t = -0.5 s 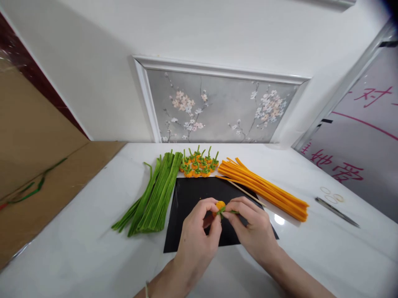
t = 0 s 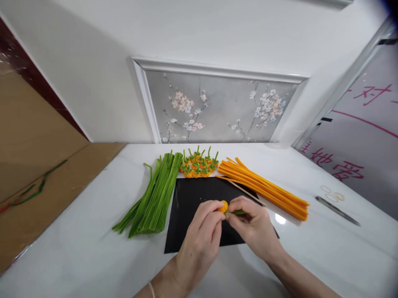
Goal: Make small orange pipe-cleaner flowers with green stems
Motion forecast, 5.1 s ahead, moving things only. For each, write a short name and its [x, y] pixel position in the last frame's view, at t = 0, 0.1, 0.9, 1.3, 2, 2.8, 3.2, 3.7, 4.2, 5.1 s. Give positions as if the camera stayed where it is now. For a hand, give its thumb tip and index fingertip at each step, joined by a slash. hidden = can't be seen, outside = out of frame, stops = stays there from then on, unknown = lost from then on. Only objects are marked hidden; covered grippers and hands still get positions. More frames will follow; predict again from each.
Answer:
orange pipe-cleaner flower with green stem: [225, 209] [225, 208] [216, 202] [220, 204] [219, 205] [218, 207] [220, 208] [222, 211] [219, 206] [222, 205]
left hand: [217, 219]/[229, 220] [216, 218]/[227, 217] [214, 204]/[212, 202] [220, 207]/[217, 205] [218, 206]/[216, 206] [213, 209]/[221, 208] [217, 211]/[223, 211] [222, 217]/[226, 216] [221, 212]/[222, 211] [214, 209]/[216, 187]
right hand: [227, 213]/[227, 217] [227, 213]/[227, 217] [228, 214]/[219, 208] [228, 209]/[225, 212] [226, 217]/[215, 220] [226, 211]/[224, 218] [228, 205]/[225, 206] [224, 208]/[228, 211] [227, 212]/[227, 217] [237, 200]/[231, 218]

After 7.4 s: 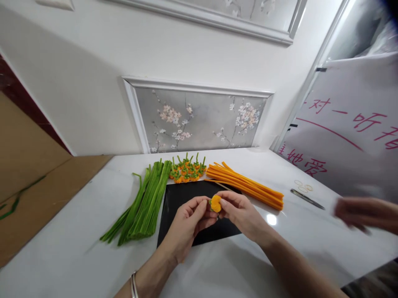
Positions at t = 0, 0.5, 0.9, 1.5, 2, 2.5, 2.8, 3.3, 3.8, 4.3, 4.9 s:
orange pipe-cleaner flower with green stem: [216, 204] [213, 208] [214, 204] [214, 204] [208, 200] [208, 202] [207, 201] [204, 203] [204, 203] [203, 199] [197, 195]
left hand: [209, 201]/[214, 202] [212, 204]/[211, 211] [213, 204]/[215, 207] [213, 205]/[213, 201] [206, 202]/[205, 195] [211, 209]/[207, 195] [210, 207]/[210, 197] [213, 204]/[211, 201] [209, 205]/[204, 191] [205, 201]/[206, 192] [202, 196]/[200, 187]
right hand: [219, 201]/[214, 198] [217, 205]/[211, 203] [217, 202]/[213, 201] [216, 211]/[213, 199] [218, 204]/[213, 198] [218, 208]/[218, 216] [215, 210]/[213, 216] [214, 213]/[208, 215] [217, 209]/[213, 215] [216, 203]/[212, 209] [212, 196]/[209, 202]

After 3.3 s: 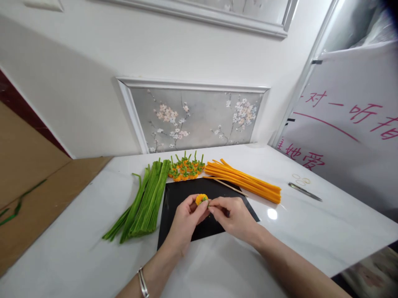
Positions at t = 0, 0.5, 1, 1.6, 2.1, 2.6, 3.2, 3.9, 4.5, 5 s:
orange pipe-cleaner flower with green stem: [201, 199] [202, 200] [201, 196] [195, 192] [191, 184] [192, 184] [193, 183] [199, 185] [205, 189] [203, 190]
left hand: [210, 200]/[209, 198] [207, 201]/[202, 188] [203, 198]/[203, 189] [200, 194]/[198, 185] [197, 185]/[195, 177] [196, 185]/[194, 179] [197, 186]/[195, 180] [201, 187]/[203, 185] [200, 184]/[201, 181] [210, 191]/[204, 185]
right hand: [212, 209]/[206, 211] [215, 205]/[211, 211] [214, 199]/[210, 205] [209, 193]/[207, 199] [203, 186]/[203, 194] [202, 189]/[203, 199] [207, 184]/[207, 190] [208, 182]/[208, 191] [207, 183]/[209, 191] [206, 186]/[205, 194]

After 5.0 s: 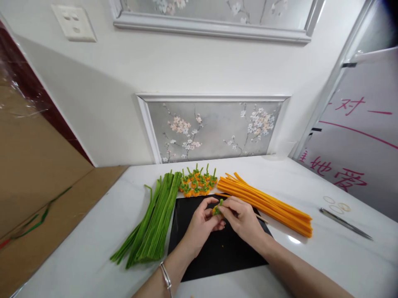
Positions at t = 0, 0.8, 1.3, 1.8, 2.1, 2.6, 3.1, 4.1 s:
orange pipe-cleaner flower with green stem: [218, 210] [216, 194] [222, 169] [213, 165] [209, 171] [206, 173] hidden hidden
left hand: [226, 213]/[219, 203] [218, 209]/[218, 207] [222, 213]/[222, 209] [223, 213]/[222, 209] [223, 213]/[223, 210] [222, 214]/[222, 210] [223, 213]/[224, 210] [230, 211]/[231, 206]
right hand: [221, 207]/[221, 215] [220, 188]/[223, 195] [226, 165]/[225, 168] [214, 161]/[215, 162] [209, 166]/[210, 163] [203, 169]/[203, 166] [218, 151]/[215, 151] [231, 206]/[228, 212]

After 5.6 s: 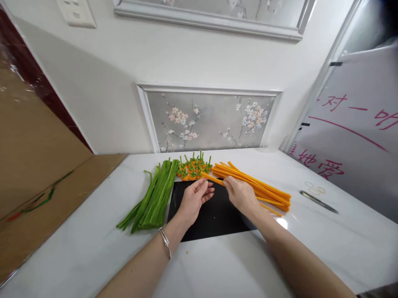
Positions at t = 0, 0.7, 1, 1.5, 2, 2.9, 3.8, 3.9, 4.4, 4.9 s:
orange pipe cleaner: [244, 193] [233, 212] [211, 239] [193, 251] [184, 254] [182, 259] stops
orange pipe cleaner: [258, 198] [227, 191] [213, 188] hidden hidden hidden [249, 207] stops
left hand: [209, 182]/[210, 180] [219, 184]/[218, 189] [210, 189]/[210, 188] [210, 197]/[211, 200] [209, 197]/[212, 203] [207, 196]/[208, 206] [204, 194]/[205, 203] [208, 196]/[208, 202] stops
right hand: [226, 181]/[225, 185] [217, 188]/[212, 181] [219, 188]/[213, 189] [212, 194]/[212, 199] [209, 197]/[208, 196] [211, 198]/[204, 199] [209, 201]/[204, 202] [213, 197]/[204, 199] [214, 199]/[205, 200] [214, 200]/[205, 201]

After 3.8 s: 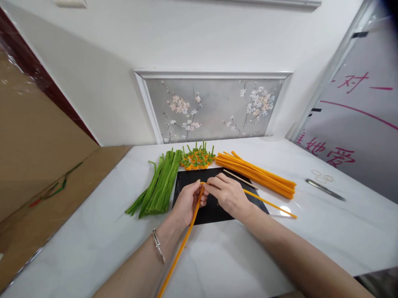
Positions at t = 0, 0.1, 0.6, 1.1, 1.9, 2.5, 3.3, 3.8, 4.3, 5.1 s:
orange pipe cleaner: [186, 238] [186, 238] [186, 240] [186, 240] [179, 243] [181, 245] [181, 241] [180, 243] [178, 245] [176, 245]
orange pipe cleaner: [250, 194] [252, 196] [253, 194] [252, 194] [262, 203] [265, 209] [259, 199] [257, 199] [258, 201] [255, 196]
left hand: [205, 182]/[206, 191] [209, 184]/[209, 190] [210, 184]/[210, 192] [211, 185]/[211, 190] [212, 189]/[213, 195] [214, 190]/[217, 197] [214, 189]/[214, 196] [210, 185]/[211, 197] [209, 187]/[210, 197] [206, 188]/[212, 195]
right hand: [210, 189]/[205, 189] [214, 185]/[206, 187] [215, 187]/[206, 188] [215, 188]/[206, 189] [214, 188]/[205, 179] [213, 186]/[210, 185] [217, 187]/[206, 183] [216, 189]/[204, 185] [218, 189]/[207, 188] [214, 187]/[207, 184]

